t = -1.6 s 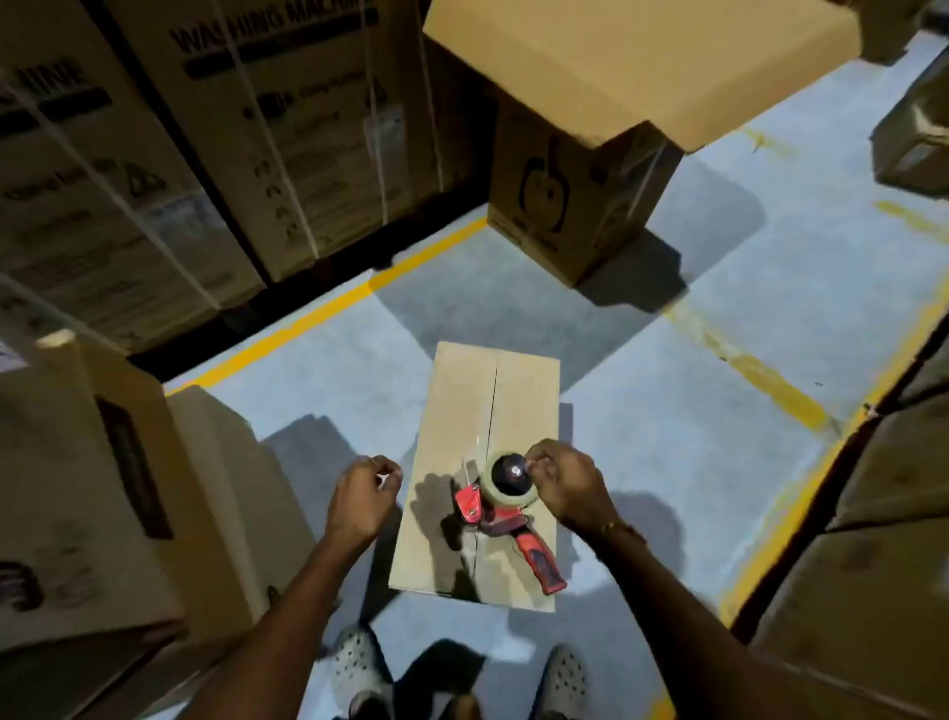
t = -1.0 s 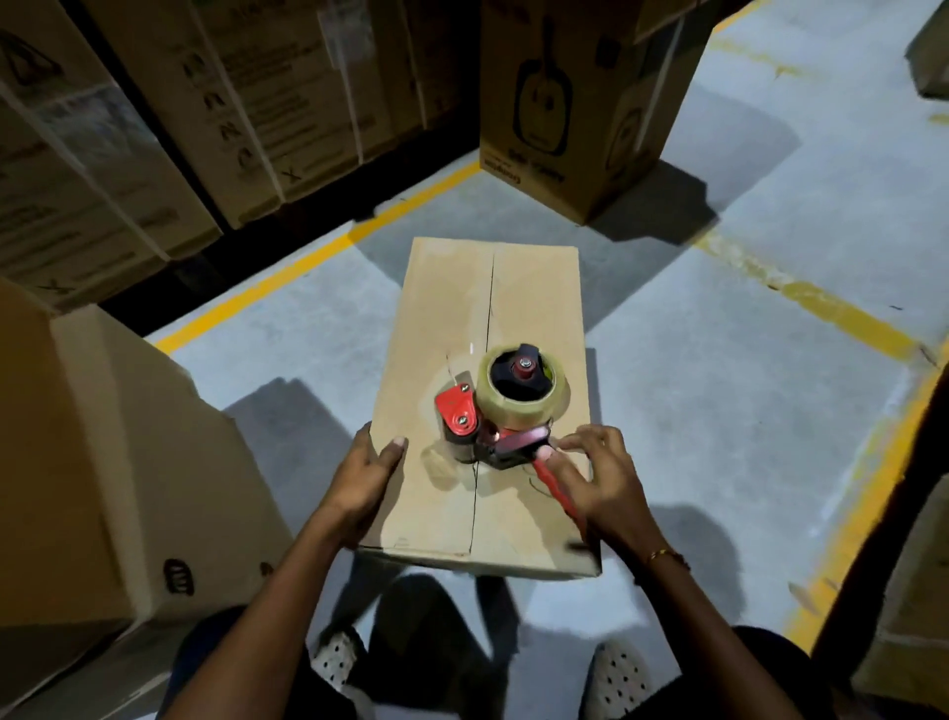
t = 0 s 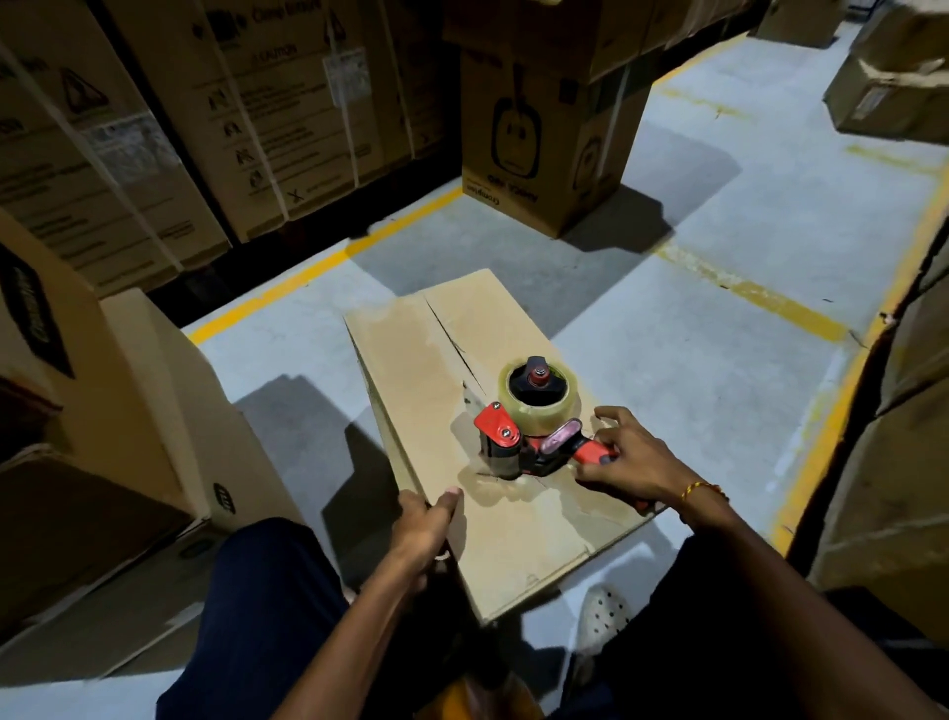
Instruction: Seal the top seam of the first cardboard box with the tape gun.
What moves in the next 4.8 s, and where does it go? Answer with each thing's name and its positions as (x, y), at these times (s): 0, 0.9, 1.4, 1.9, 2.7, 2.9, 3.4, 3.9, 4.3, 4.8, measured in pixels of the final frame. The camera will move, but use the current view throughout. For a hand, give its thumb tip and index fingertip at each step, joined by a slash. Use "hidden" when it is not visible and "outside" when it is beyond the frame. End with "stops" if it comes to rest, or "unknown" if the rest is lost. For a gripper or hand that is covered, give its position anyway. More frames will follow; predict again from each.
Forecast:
red and black tape gun with clear tape roll: (538, 430) (537, 386) (550, 417) (557, 428) (568, 430) (558, 430) (558, 398) (536, 392) (551, 386) (528, 389)
plain cardboard box with handwritten BOX marking: (489, 434) (500, 439) (505, 471) (505, 473) (492, 466) (513, 461) stops
left hand: (452, 486)/(430, 504) (431, 427)/(395, 428) (449, 473)/(404, 474) (456, 469)/(439, 433) (468, 469)/(444, 429) (466, 465)/(444, 436) (463, 387)/(485, 436) (470, 422)/(477, 419) (462, 382)/(476, 380) (420, 331)/(425, 345)
right hand: (574, 475)/(597, 468) (564, 419)/(574, 416) (582, 454)/(598, 446) (585, 469)/(603, 468) (560, 463)/(585, 483) (552, 474)/(577, 486) (570, 453)/(569, 457) (576, 454)/(610, 458) (571, 454)/(580, 432) (556, 454)/(597, 367)

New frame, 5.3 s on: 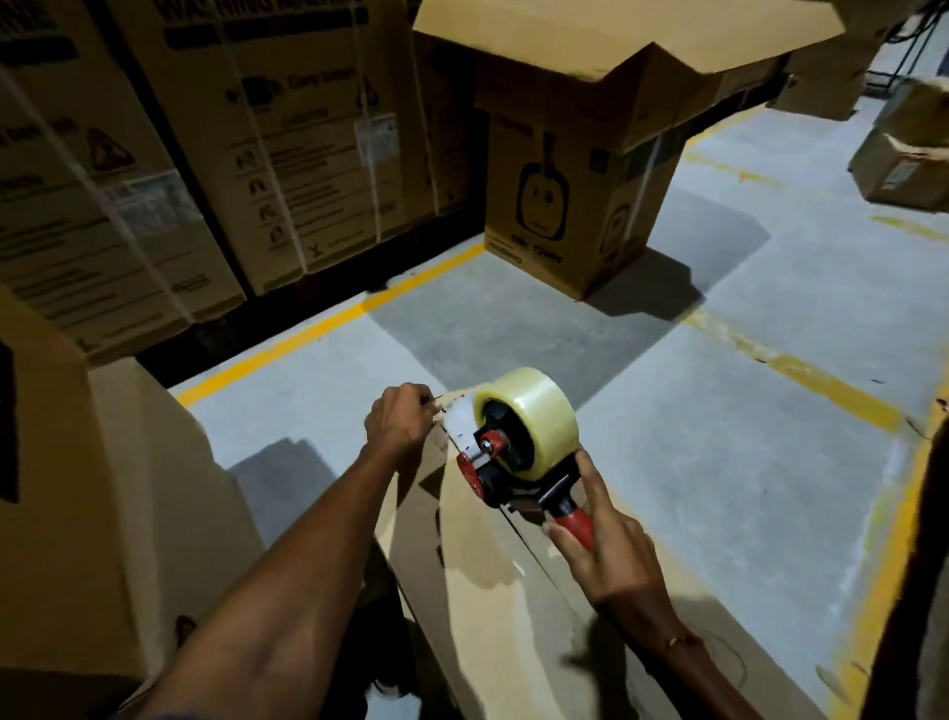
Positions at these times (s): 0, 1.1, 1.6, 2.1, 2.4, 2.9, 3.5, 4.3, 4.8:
red and black tape gun with clear tape roll: (519, 462) (531, 464) (528, 474) (521, 477) (527, 473) (522, 481) (522, 485) (512, 487) (488, 497)
left hand: (423, 402)/(431, 407) (428, 405)/(430, 417) (430, 411)/(430, 422) (430, 413)/(428, 427) (428, 414)/(425, 428) (429, 416)/(427, 430) (423, 421)/(414, 441) (440, 420)/(443, 422) (409, 498)/(422, 443)
right hand: (545, 524)/(579, 443) (548, 521)/(583, 450) (540, 532)/(578, 458) (541, 541)/(576, 467) (539, 539)/(577, 464) (535, 546)/(572, 475) (534, 549)/(569, 474) (529, 551)/(563, 473) (525, 550)/(542, 460)

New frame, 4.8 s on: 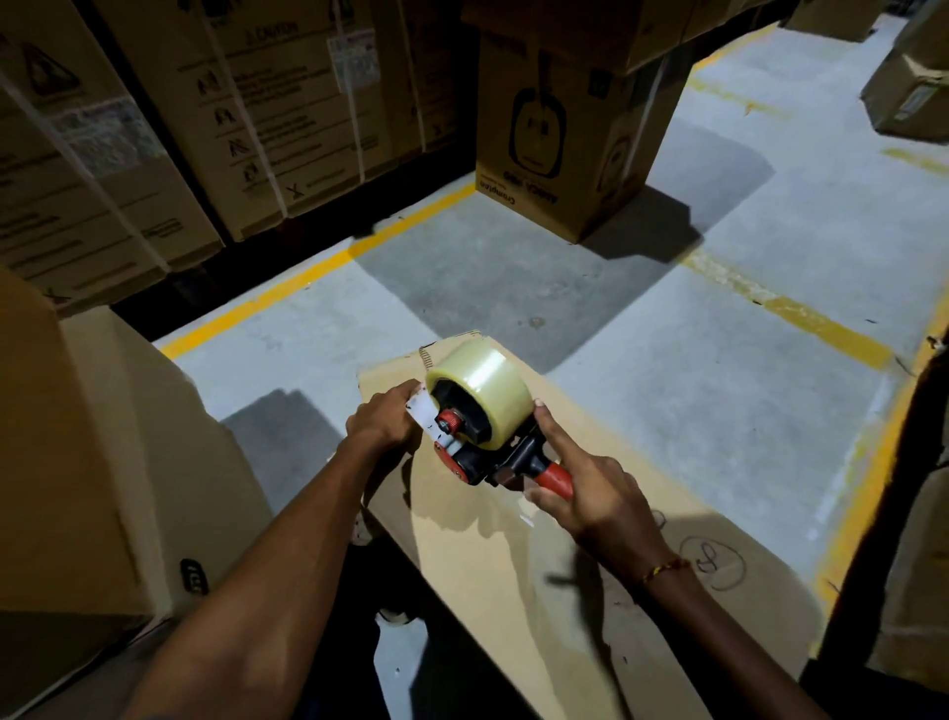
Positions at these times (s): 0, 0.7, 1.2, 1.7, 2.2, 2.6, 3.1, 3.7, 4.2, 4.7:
red and black tape gun with clear tape roll: (486, 436) (557, 493) (560, 496) (548, 492) (612, 547) (599, 533) (563, 487) (562, 495) (595, 528) (587, 523)
left hand: (407, 441)/(417, 387) (432, 390)/(411, 361) (464, 443)/(442, 390) (463, 442)/(442, 391) (466, 447)/(442, 401) (500, 493)/(479, 437) (474, 449)/(473, 399) (474, 445)/(474, 400) (498, 468)/(501, 421) (513, 503)/(512, 464)
right hand: (525, 486)/(541, 398) (614, 558)/(621, 452) (614, 557)/(626, 457) (606, 541)/(601, 437) (684, 614)/(690, 500) (658, 603)/(675, 496) (602, 548)/(625, 451) (616, 551)/(626, 449) (648, 596)/(665, 490) (647, 584)/(655, 476)

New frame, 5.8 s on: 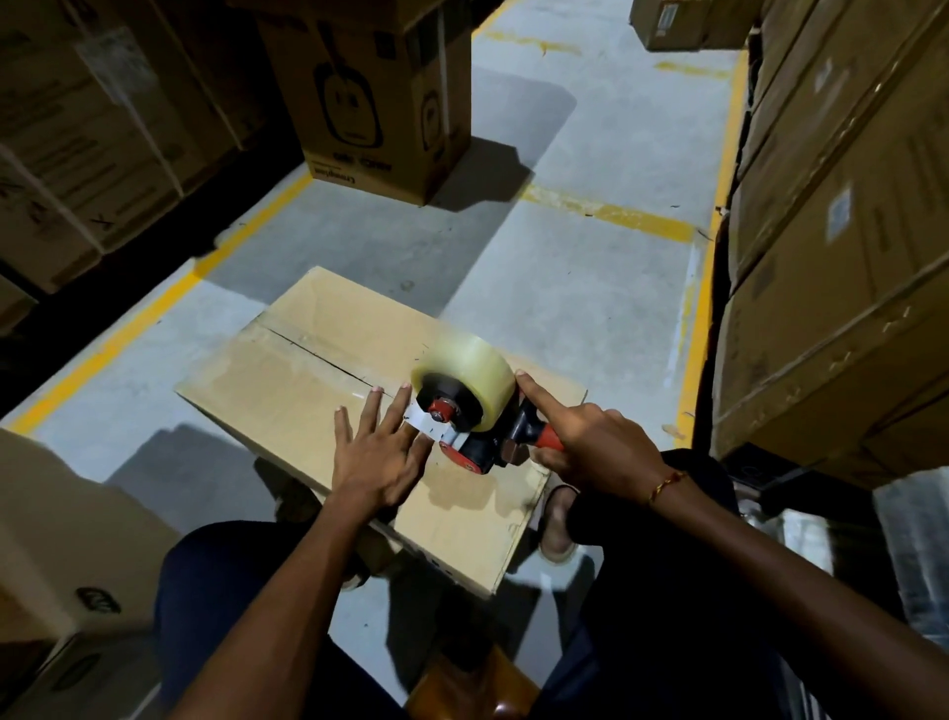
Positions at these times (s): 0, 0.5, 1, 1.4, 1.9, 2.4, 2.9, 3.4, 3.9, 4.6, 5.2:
red and black tape gun with clear tape roll: (476, 419) (447, 377) (487, 400) (491, 403) (495, 404) (520, 340) (517, 376) (503, 405) (501, 408) (508, 410) (509, 416)
left hand: (424, 431)/(422, 401) (398, 394)/(398, 365) (405, 394)/(405, 360) (446, 430)/(445, 399) (432, 424)/(389, 366) (434, 431)/(392, 355) (428, 430)/(390, 356) (431, 431)/(396, 357) (434, 418)/(402, 363) (497, 479)/(476, 397) (489, 486)/(471, 428)
right hand: (533, 445)/(521, 361) (501, 401)/(486, 325) (554, 427)/(526, 346) (550, 433)/(535, 352) (550, 440)/(539, 357) (569, 382)/(568, 297) (568, 415)/(556, 336) (558, 444)/(550, 359) (560, 441)/(556, 363) (559, 447)/(556, 364) (569, 447)/(559, 365)

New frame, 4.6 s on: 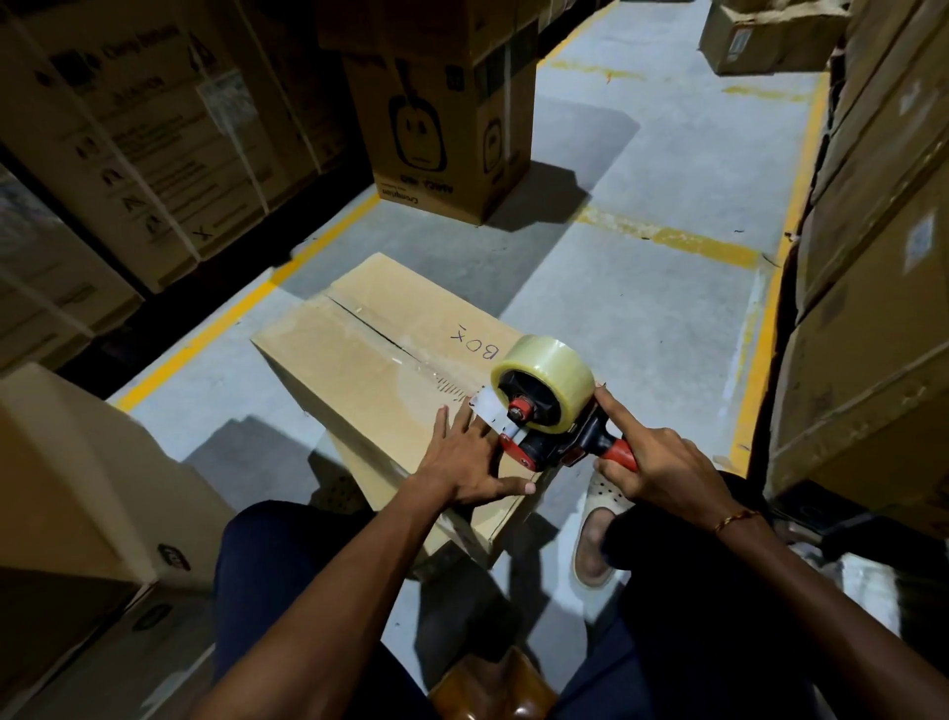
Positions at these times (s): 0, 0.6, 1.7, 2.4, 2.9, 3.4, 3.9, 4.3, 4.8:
red and black tape gun with clear tape roll: (547, 419) (548, 425) (489, 396) (494, 405) (502, 409) (507, 411) (501, 408) (517, 422) (568, 392)
plain cardboard box with handwritten BOX marking: (426, 383) (426, 383) (402, 345) stops
left hand: (533, 486)/(518, 407) (524, 493)/(511, 437) (445, 441)/(439, 438) (460, 439)/(461, 412) (454, 447)/(461, 413) (448, 400)/(423, 371) (520, 351)/(507, 348) (505, 344)/(496, 351) (501, 437)/(470, 403)
right hand: (596, 460)/(597, 377) (606, 460)/(600, 378) (536, 437)/(540, 357) (540, 448)/(546, 368) (545, 454)/(551, 375) (551, 457)/(556, 376) (547, 448)/(550, 372) (564, 461)/(565, 383) (612, 445)/(623, 366)

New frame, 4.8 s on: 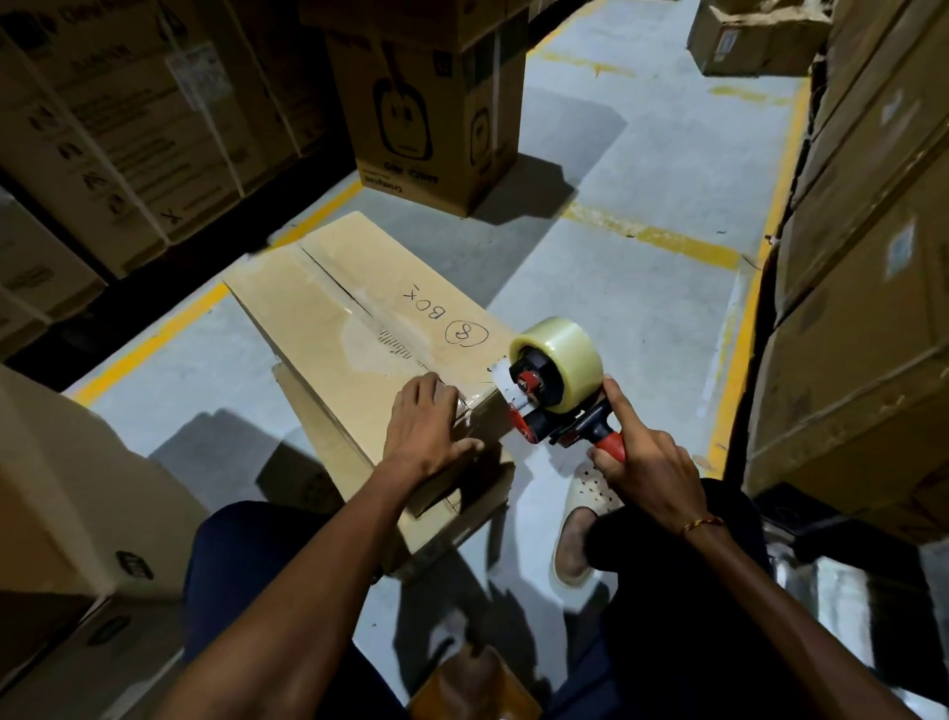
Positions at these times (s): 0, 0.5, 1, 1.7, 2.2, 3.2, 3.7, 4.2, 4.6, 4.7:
red and black tape gun with clear tape roll: (556, 396) (557, 362) (463, 310) (398, 297) (437, 330) stops
plain cardboard box with handwritten BOX marking: (383, 340) (379, 337) (366, 345) (361, 348) (371, 357) (399, 378) (401, 391) (410, 403) stops
left hand: (485, 439)/(454, 404) (481, 414)/(458, 391) (436, 441)/(418, 418) (439, 427)/(407, 381) (445, 440)/(403, 387) (413, 407)/(401, 396) (373, 367)/(385, 343) (383, 322)/(382, 299) (367, 279)/(366, 258) (365, 268)/(364, 250)
right hand: (598, 450)/(611, 370) (590, 414)/(615, 338) (506, 360)/(524, 298) (444, 340)/(434, 282) (466, 387)/(507, 335) (461, 406)/(463, 394) (413, 394)/(414, 401) (386, 261)/(388, 270) (384, 276)/(385, 286) (380, 285)/(380, 291)

